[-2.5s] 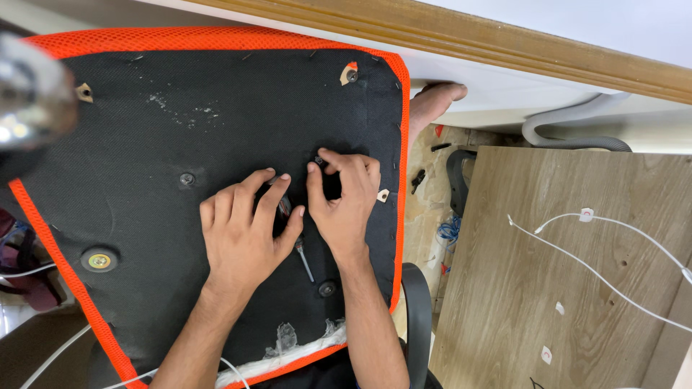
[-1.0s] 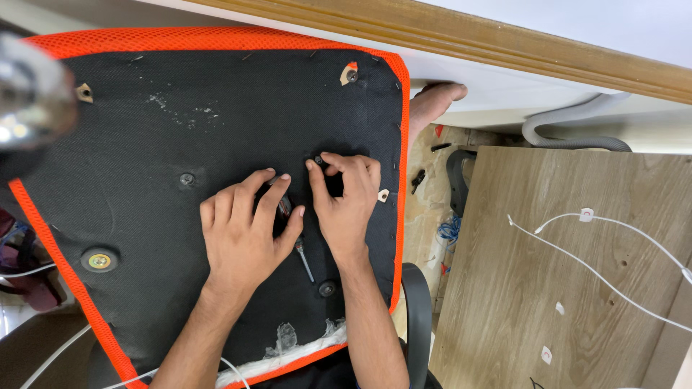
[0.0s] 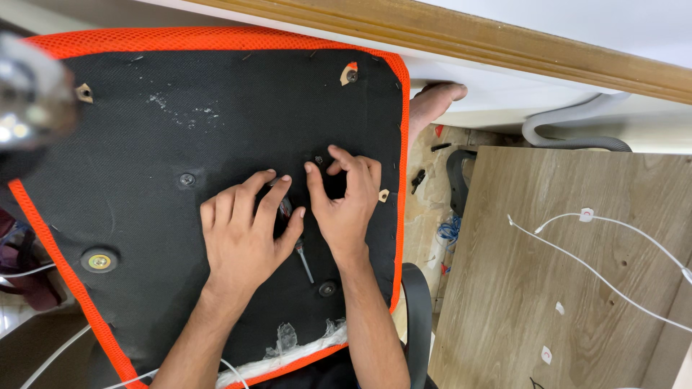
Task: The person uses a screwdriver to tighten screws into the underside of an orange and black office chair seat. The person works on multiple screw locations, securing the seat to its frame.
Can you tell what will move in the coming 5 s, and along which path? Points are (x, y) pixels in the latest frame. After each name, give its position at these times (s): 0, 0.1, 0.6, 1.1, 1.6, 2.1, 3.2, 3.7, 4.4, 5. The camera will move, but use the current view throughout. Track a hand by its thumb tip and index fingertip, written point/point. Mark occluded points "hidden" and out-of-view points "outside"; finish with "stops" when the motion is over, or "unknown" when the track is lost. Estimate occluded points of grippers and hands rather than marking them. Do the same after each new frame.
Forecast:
left hand: (301, 208)/(283, 180) (301, 207)/(283, 180) (301, 207)/(283, 179) (300, 207)/(282, 180) (301, 207)/(283, 180) (300, 207)/(283, 179) (301, 209)/(283, 180) (299, 210)/(282, 183) (282, 214)/(259, 195) (295, 232)/(240, 181)
right hand: (312, 165)/(324, 151) (313, 164)/(320, 152) (312, 163)/(321, 156) (311, 166)/(323, 155) (313, 164)/(319, 155) (311, 165)/(322, 153) (309, 166)/(321, 155) (309, 162)/(321, 157) (309, 167)/(326, 158) (296, 237)/(305, 208)

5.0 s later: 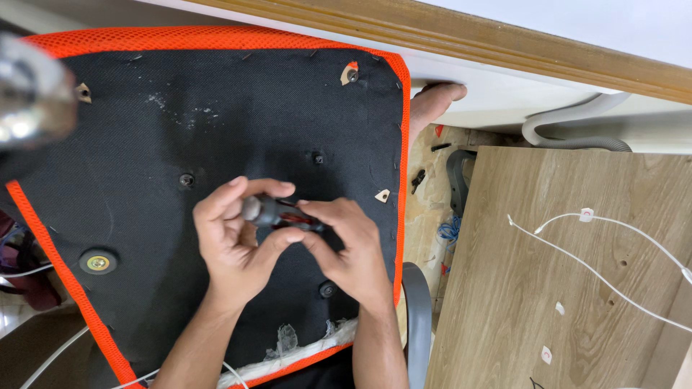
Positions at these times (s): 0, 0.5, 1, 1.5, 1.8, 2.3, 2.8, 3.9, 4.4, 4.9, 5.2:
black and red screwdriver: (288, 215) (399, 215) (398, 224) (400, 219) (393, 206) (393, 204) (386, 206) (377, 208) (378, 205) (378, 210) (378, 211)
left hand: (296, 231)/(241, 180) (321, 196)/(322, 169) (322, 202)/(319, 169) stops
right hand: (297, 236)/(306, 208) (368, 232)/(415, 220) (367, 248)/(431, 228) (375, 217)/(466, 255) (370, 203)/(452, 238) (369, 201)/(449, 234) (367, 210)/(440, 233) (383, 234)/(425, 235) (375, 224)/(422, 240) (372, 227)/(425, 241) (378, 238)/(427, 242)

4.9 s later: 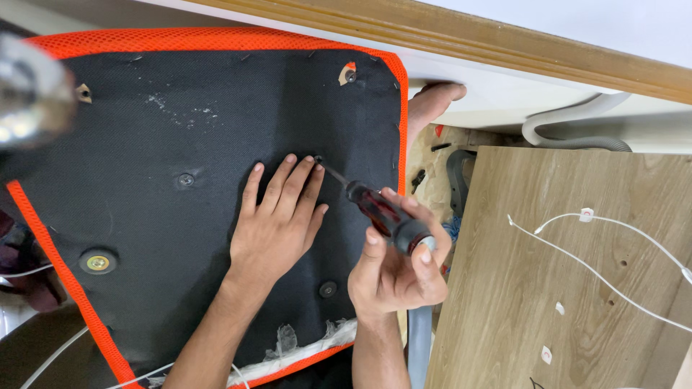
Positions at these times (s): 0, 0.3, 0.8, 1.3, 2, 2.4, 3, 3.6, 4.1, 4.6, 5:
black and red screwdriver: (378, 211) (379, 212) (374, 215) (373, 215) (360, 214) (363, 214) (361, 214) (357, 220) (361, 220) (357, 221) (366, 216)
right hand: (372, 228)/(425, 242) (378, 239)/(428, 243) (370, 244)/(422, 249) (375, 246)/(418, 252) (354, 239)/(393, 251) (354, 239)/(398, 251) (357, 238)/(392, 249) (346, 235)/(390, 260) (348, 238)/(400, 260) (335, 236)/(388, 254) (356, 233)/(403, 257)

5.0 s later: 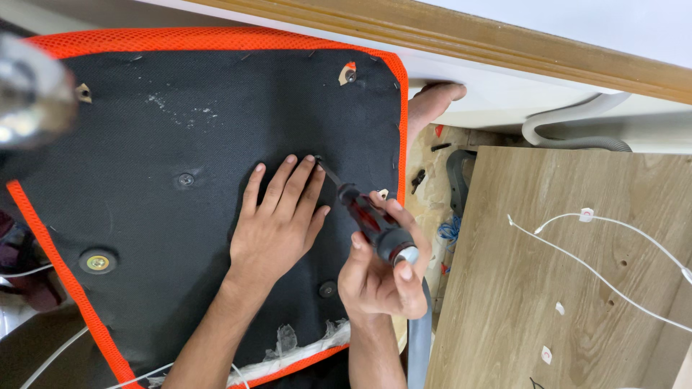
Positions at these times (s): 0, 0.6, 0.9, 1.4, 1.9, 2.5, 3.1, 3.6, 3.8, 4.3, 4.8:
black and red screwdriver: (369, 217) (362, 221) (372, 218) (375, 219) (379, 220) (373, 210) (388, 207) (388, 206) (389, 208) (383, 210) (379, 209)
right hand: (359, 235)/(406, 259) (352, 238)/(399, 261) (367, 237)/(411, 259) (369, 237)/(419, 255) (368, 238)/(423, 258) (376, 234)/(411, 239) (398, 235)/(443, 234) (393, 238)/(439, 240) (394, 230)/(443, 240) (379, 235)/(433, 243) (378, 230)/(431, 237)

